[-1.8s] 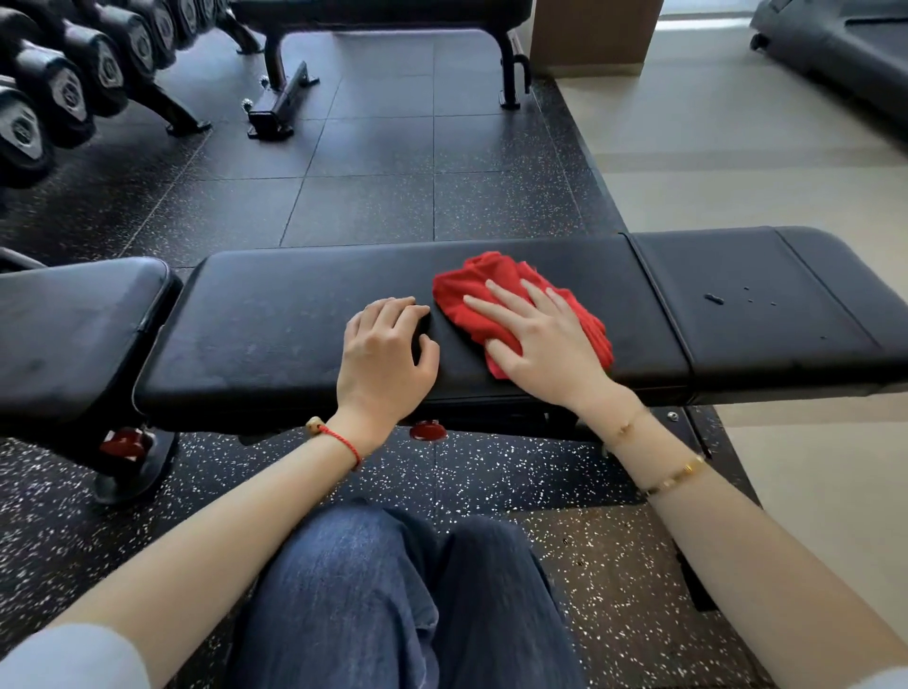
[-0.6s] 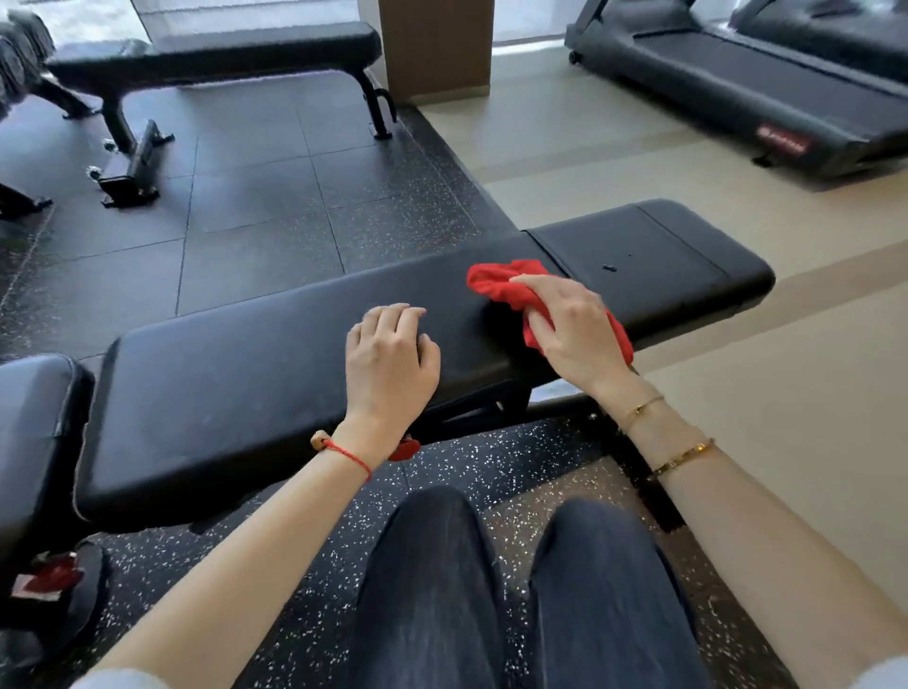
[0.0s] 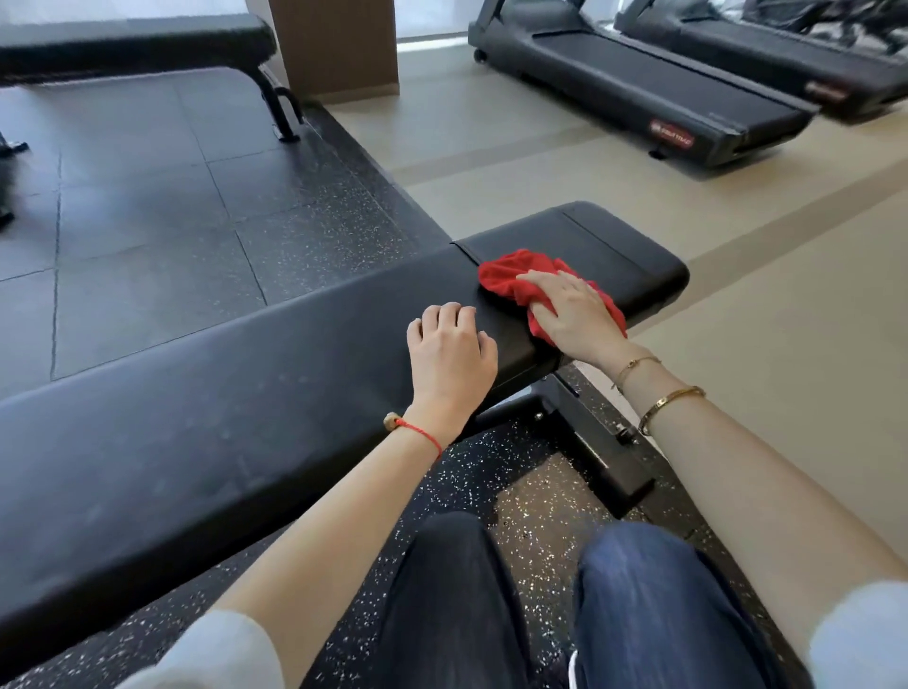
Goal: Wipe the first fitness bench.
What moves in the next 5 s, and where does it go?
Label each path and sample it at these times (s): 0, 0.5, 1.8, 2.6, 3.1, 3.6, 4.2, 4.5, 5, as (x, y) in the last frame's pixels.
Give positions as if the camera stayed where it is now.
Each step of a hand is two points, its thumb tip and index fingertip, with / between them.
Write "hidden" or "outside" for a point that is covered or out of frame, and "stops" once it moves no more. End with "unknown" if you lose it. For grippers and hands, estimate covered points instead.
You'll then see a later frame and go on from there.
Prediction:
red cleaning cloth: (548, 294) (550, 288) (572, 271) (576, 262) (560, 280) (541, 261) (590, 261) (620, 271) (563, 263)
right hand: (536, 303)/(521, 278) (537, 316)/(515, 282) (559, 302)/(532, 272) (565, 288)/(540, 259) (553, 312)/(522, 283) (525, 286)/(499, 258) (568, 284)/(547, 254) (603, 292)/(583, 260) (547, 288)/(520, 261)

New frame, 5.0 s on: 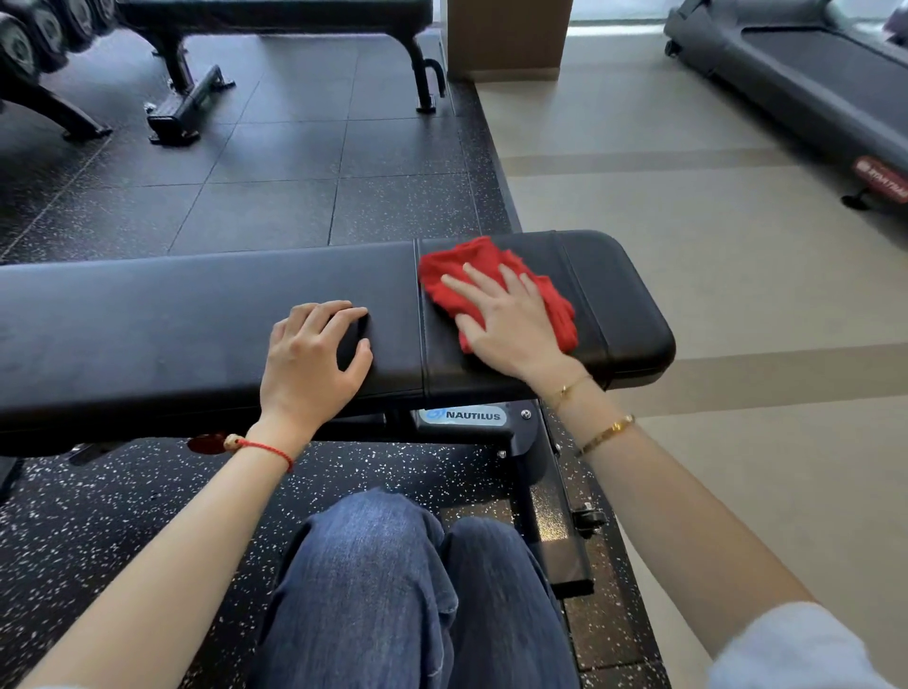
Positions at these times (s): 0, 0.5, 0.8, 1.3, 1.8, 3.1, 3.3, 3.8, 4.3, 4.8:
red cleaning cloth: (495, 294) (517, 265) (473, 300) (458, 281) (464, 290) (532, 290) (505, 269) (585, 281) (509, 311) (539, 259)
right hand: (460, 316)/(446, 278) (479, 270)/(477, 242) (444, 325)/(430, 285) (418, 301)/(414, 261) (427, 303)/(423, 263) (503, 299)/(496, 260) (468, 277)/(464, 242) (553, 288)/(546, 254) (483, 333)/(467, 295) (504, 264)/(500, 233)

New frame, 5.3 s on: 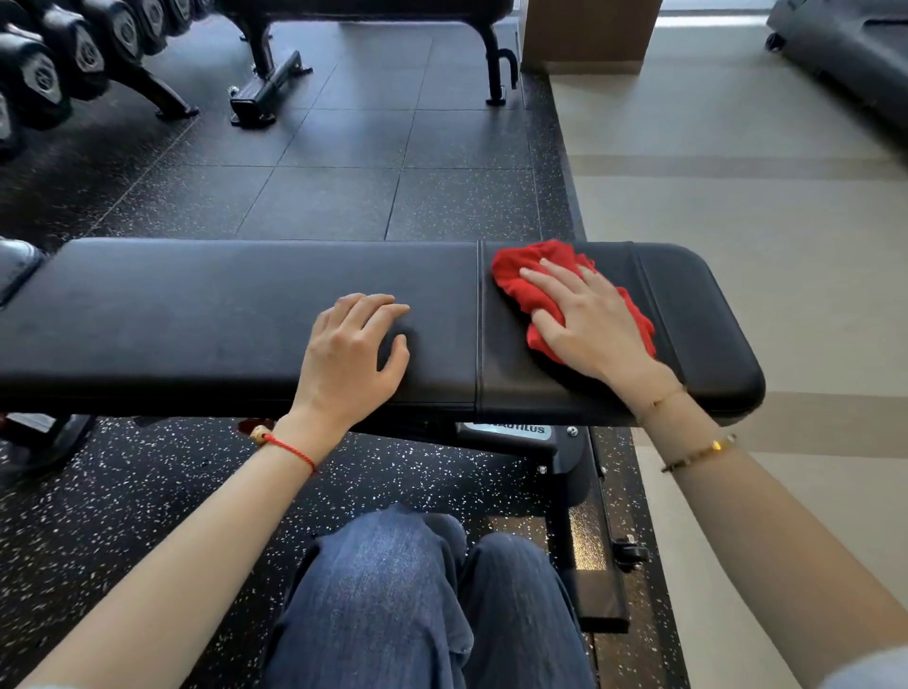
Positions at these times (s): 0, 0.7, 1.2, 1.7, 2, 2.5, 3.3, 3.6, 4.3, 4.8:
red cleaning cloth: (570, 300) (487, 295) (450, 318) (469, 324) (562, 310) (586, 345) (680, 330) (598, 288) (656, 285) (570, 313)
left hand: (396, 337)/(397, 313) (337, 326)/(334, 310) (329, 328)/(331, 316) (333, 332)/(331, 315) (355, 341)/(353, 316) (423, 340)/(425, 316) stops
right hand: (536, 311)/(525, 273) (455, 308)/(444, 270) (426, 341)/(404, 305) (441, 350)/(420, 309) (527, 318)/(523, 279) (554, 359)/(542, 317) (644, 330)/(640, 292) (559, 289)/(555, 260) (618, 279)/(616, 254) (540, 324)/(525, 290)

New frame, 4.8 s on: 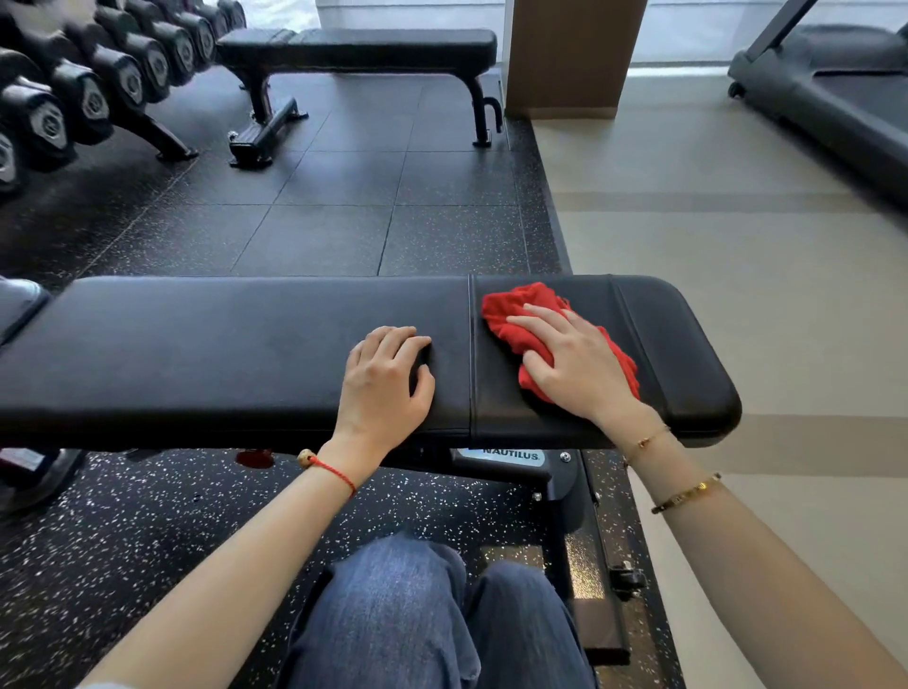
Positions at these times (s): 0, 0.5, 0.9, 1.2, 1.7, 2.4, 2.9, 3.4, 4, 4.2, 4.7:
red cleaning cloth: (556, 341) (432, 329) (487, 313) (419, 342) (542, 315) (651, 322) (617, 363) (577, 315) (599, 322) (552, 327) (565, 349)
left hand: (418, 370)/(422, 347) (323, 367)/(323, 347) (327, 368)/(326, 348) (326, 370)/(325, 349) (344, 364)/(341, 340) (464, 362)/(459, 339) (462, 362)/(459, 338) stops
right hand: (529, 352)/(514, 320) (401, 350)/(384, 320) (452, 321)/(444, 292) (387, 364)/(371, 332) (508, 320)/(504, 292) (618, 316)/(613, 291) (591, 376)/(573, 341) (541, 320)/(535, 295) (560, 318)/(560, 291) (509, 332)/(507, 302) (525, 353)/(520, 320)

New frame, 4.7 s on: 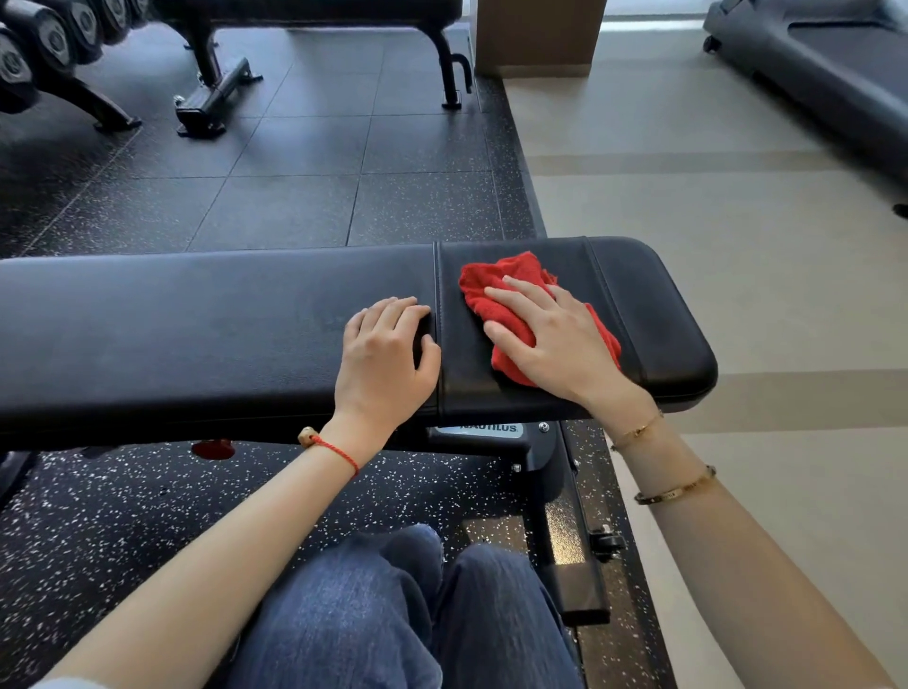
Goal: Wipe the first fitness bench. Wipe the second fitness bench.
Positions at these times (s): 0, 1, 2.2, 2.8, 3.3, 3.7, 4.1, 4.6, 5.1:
red cleaning cloth: (536, 317) (524, 322) hidden hidden hidden outside outside outside outside
right hand: (494, 322)/(489, 287) (508, 309)/(525, 293) unknown

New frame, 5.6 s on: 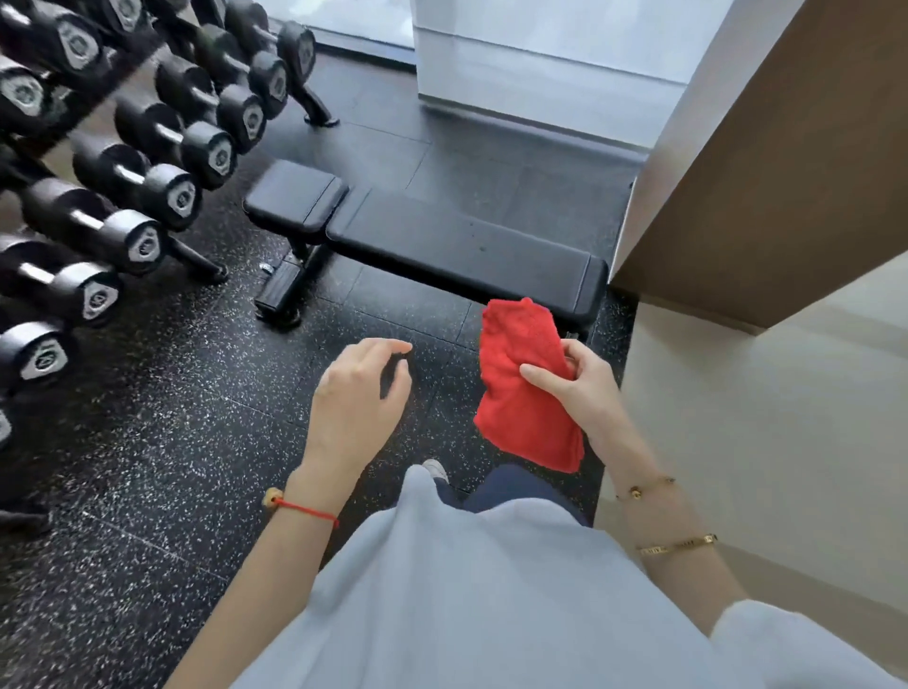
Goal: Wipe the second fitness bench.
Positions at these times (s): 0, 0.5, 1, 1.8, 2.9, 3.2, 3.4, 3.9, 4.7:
red cleaning cloth: (526, 385) (504, 265) (525, 191) (510, 263) (532, 267) (512, 265) (538, 263) (542, 266) (518, 264)
left hand: (398, 366)/(403, 352) (409, 219)/(415, 212) (453, 161)/(459, 153) (468, 251)/(473, 245) (460, 255)/(466, 251) stops
right hand: (521, 367)/(535, 350) (501, 250)/(515, 244) (521, 175)/(533, 177) (507, 263)/(521, 249) (517, 266)/(522, 251) (496, 270)/(499, 255) (523, 260)/(528, 246) (528, 262)/(534, 249) (503, 267)/(504, 251)

